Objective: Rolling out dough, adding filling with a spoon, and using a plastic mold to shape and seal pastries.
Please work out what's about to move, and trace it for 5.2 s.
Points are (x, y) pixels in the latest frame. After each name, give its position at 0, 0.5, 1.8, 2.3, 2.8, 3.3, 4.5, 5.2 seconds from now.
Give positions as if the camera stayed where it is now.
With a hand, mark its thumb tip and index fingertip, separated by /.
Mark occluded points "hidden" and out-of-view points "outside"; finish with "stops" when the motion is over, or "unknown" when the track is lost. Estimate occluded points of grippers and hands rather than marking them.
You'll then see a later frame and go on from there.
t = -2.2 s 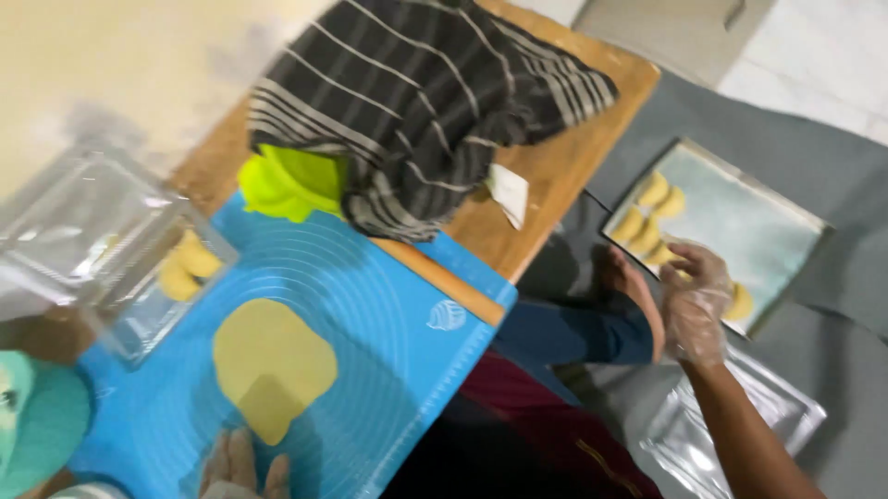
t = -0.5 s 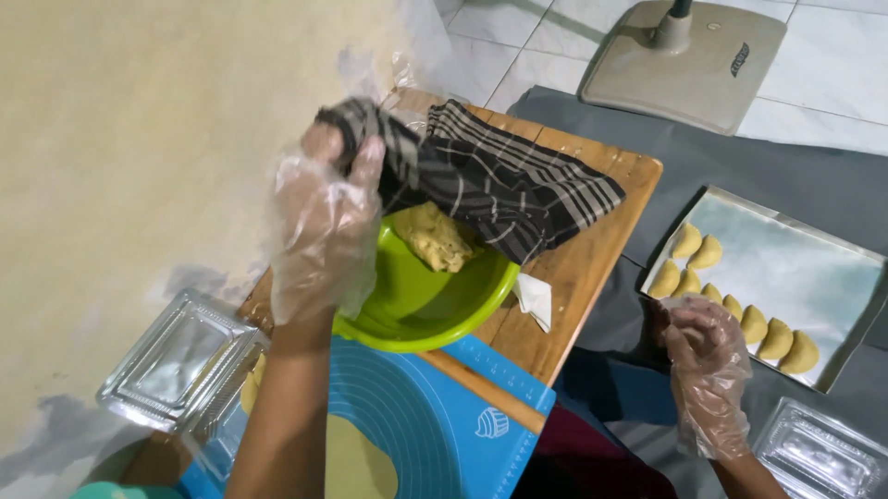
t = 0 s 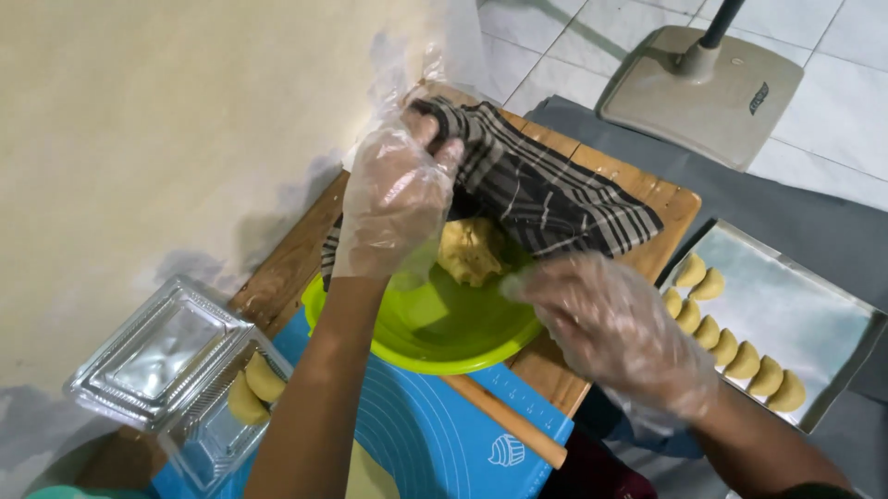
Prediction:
black plaid cloth: (527, 187) (522, 177) (505, 184) (417, 208) stops
small lime green pastry mold: (341, 297) (341, 297) (341, 297) (341, 297) (341, 297) (341, 297) (341, 297) (306, 304)
flat rolled dough sheet: (369, 475) (369, 475) (369, 475) (369, 475) (369, 475) (369, 475) (369, 475) (332, 493)
left hand: (456, 151)/(436, 129) (456, 181)/(433, 173) (421, 236)/(413, 212) (490, 280)/(487, 282) (505, 291)/(502, 276) (465, 325)/(469, 320) (313, 465)/(294, 453) (256, 455)/(260, 478)
right hand: (545, 298)/(524, 290) (507, 284)/(507, 286) (490, 266)/(501, 246) (518, 238)/(523, 249) (532, 268)/(539, 260) (485, 248)/(482, 257) (334, 339)/(341, 333) (310, 340)/(325, 333)

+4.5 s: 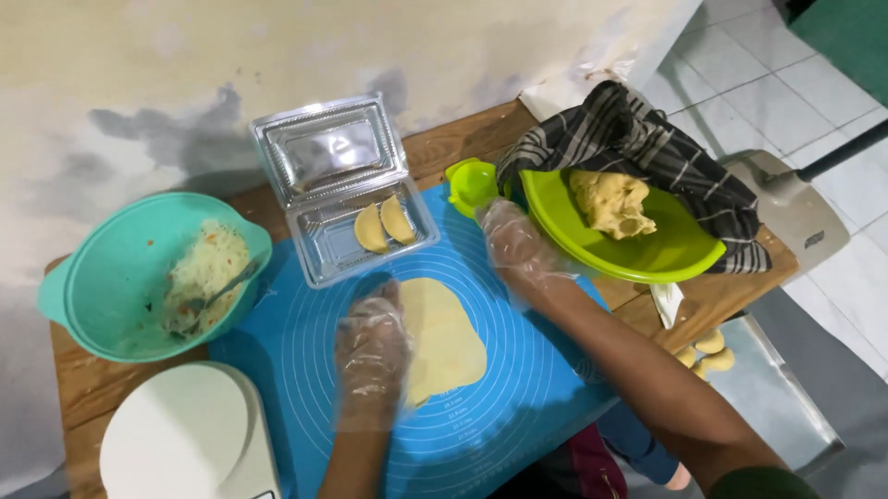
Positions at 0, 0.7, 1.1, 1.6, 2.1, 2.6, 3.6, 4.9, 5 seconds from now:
small lime green pastry mold: (472, 186) (462, 181) (453, 177) (456, 171) (472, 247) (424, 339) (393, 361) stops
flat rolled dough sheet: (441, 340) (439, 334) (435, 338) (443, 333) (471, 358) (529, 458) (448, 386) (427, 331) (427, 334)
left hand: (404, 313)/(386, 297) (387, 271)/(367, 296) (384, 275)/(365, 297) (416, 293)/(403, 281) (459, 339)/(465, 349) (497, 466)/(498, 496) (416, 404)/(418, 389) (394, 295)/(386, 294) (390, 295)/(379, 291)
right hand: (507, 211)/(516, 209) (455, 210)/(471, 211) (453, 184)/(459, 208) (459, 196)/(462, 188) (484, 282)/(481, 287) (479, 366)/(441, 386) (483, 368)/(472, 353) (440, 292)/(439, 287) (446, 291)/(443, 287)

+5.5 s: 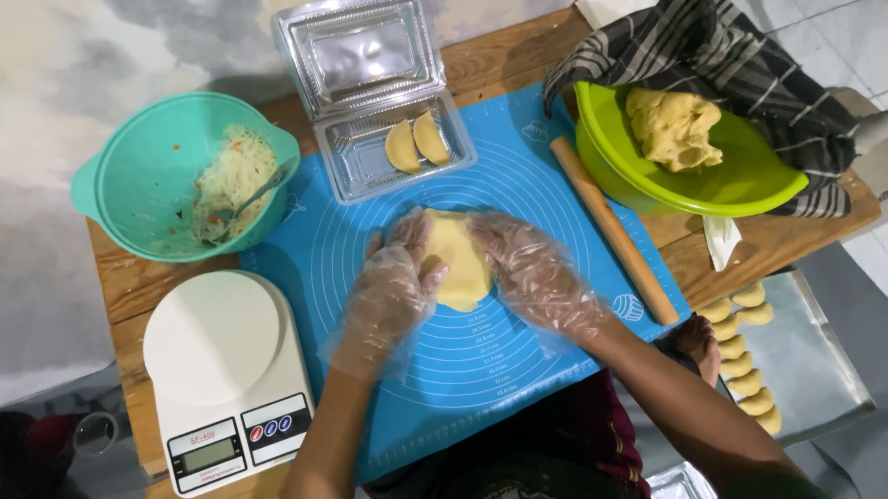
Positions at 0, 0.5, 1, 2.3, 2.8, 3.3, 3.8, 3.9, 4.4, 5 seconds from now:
left hand: (446, 271)/(426, 226) (458, 296)/(422, 229) (456, 307)/(420, 224) (445, 300)/(413, 230) (443, 299)/(410, 235) (440, 297)/(410, 234) (448, 297)/(411, 236) (444, 297)/(410, 234) stops
right hand: (483, 247)/(465, 233) (484, 299)/(472, 247) (447, 341)/(444, 284) (474, 288)/(472, 233) (457, 260)/(452, 212) (431, 262)/(424, 205) (400, 305)/(404, 245) (395, 312)/(403, 252) (411, 337)/(414, 275) (426, 340)/(419, 276)

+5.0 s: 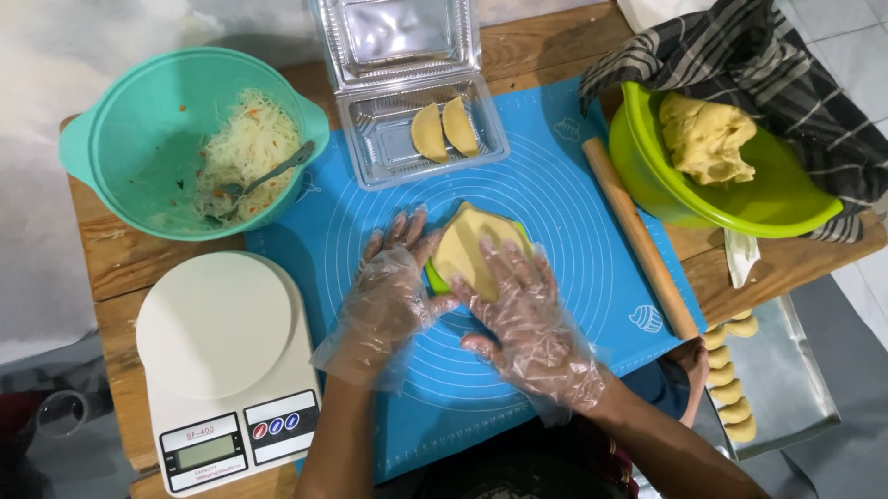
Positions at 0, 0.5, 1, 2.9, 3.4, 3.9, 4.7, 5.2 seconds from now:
teal bowl of filling: (194, 143) (194, 143) (194, 143) (194, 143) (194, 143) (194, 143) (194, 143) (213, 144)
left hand: (470, 299)/(442, 223) (465, 300)/(439, 225) (474, 302)/(436, 230) (493, 286)/(459, 216) (501, 288)/(466, 211) (512, 302)/(437, 224) (357, 267)/(344, 240) (173, 222)/(141, 189)
right hand: (453, 342)/(448, 272) (439, 326)/(441, 253) (436, 301)/(437, 241) (570, 296)/(581, 221) (530, 294)/(546, 229) (529, 278)/(540, 221) (300, 159)/(359, 147) (285, 127)/(325, 120)

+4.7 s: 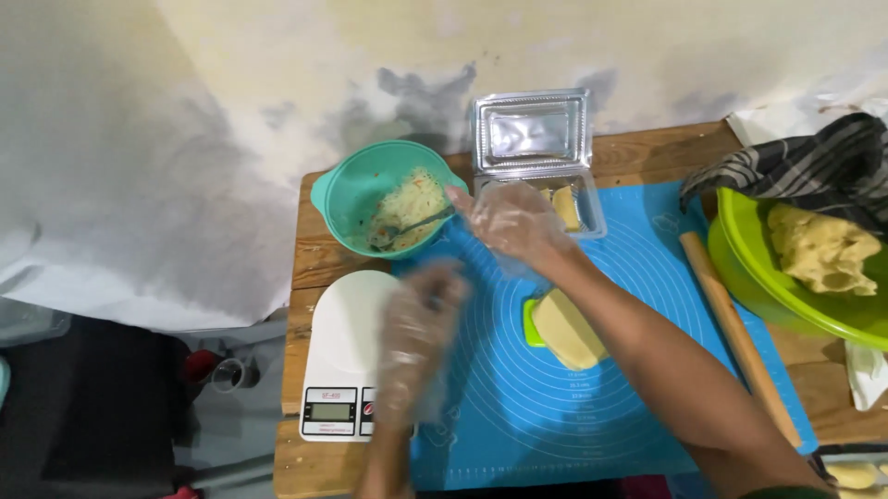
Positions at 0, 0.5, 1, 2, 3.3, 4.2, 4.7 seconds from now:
teal bowl of filling: (388, 200) (387, 198) (423, 235) (455, 283) (461, 282) (474, 283) (475, 280)
metal spoon: (419, 223) (417, 215) (438, 236) (472, 315) (466, 311) (469, 319) (491, 319)
left hand: (467, 286)/(461, 269) (354, 241)/(340, 219) (404, 287)/(355, 242) (432, 344)/(379, 313) (436, 346)/(390, 321) (452, 343)/(407, 318) (459, 342)/(408, 315)
right hand: (445, 210)/(483, 210) (435, 192)/(462, 190) (473, 222)/(486, 201) (479, 316)/(471, 307) (494, 341)/(488, 330) (509, 346)/(495, 334) (529, 313)/(508, 309)

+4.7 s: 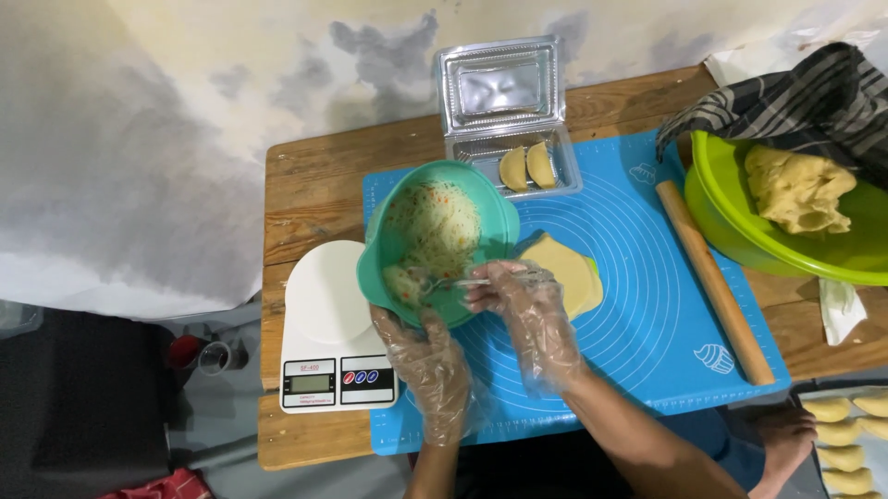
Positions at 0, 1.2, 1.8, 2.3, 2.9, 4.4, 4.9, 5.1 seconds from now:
metal spoon: (458, 283) (477, 233) (493, 235) (495, 232) (497, 232) (583, 269) (587, 274) (599, 267)
right hand: (494, 273)/(475, 271) (518, 223)/(501, 225) (536, 227)/(519, 229) (533, 225)/(520, 225) (537, 223)/(522, 225) (631, 314)/(605, 298) (628, 321)/(613, 309) (640, 320)/(628, 306)

